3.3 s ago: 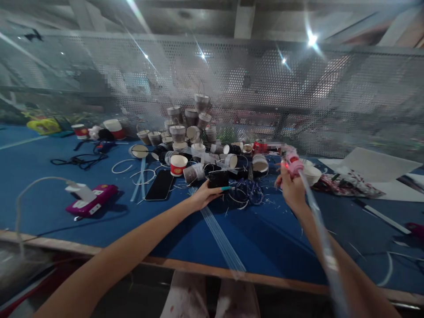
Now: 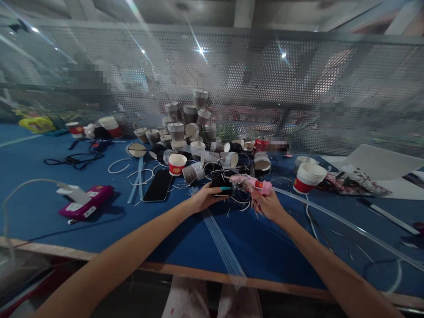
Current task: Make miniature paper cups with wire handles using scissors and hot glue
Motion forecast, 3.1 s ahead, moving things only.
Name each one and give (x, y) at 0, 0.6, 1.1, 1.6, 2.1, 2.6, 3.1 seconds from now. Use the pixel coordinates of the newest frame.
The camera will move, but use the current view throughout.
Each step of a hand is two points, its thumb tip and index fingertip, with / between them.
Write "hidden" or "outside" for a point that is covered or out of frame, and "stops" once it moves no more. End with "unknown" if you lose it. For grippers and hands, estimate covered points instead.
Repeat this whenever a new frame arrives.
pink hot glue gun: (255, 185) (258, 183) (259, 183) (256, 184) (256, 185) (258, 186) (252, 193)
right hand: (249, 188)/(254, 202) (252, 185)/(250, 195) (253, 185)/(252, 197) (252, 185)/(248, 198) (254, 185)/(248, 198) (256, 186)/(247, 196) (251, 196)/(252, 193)

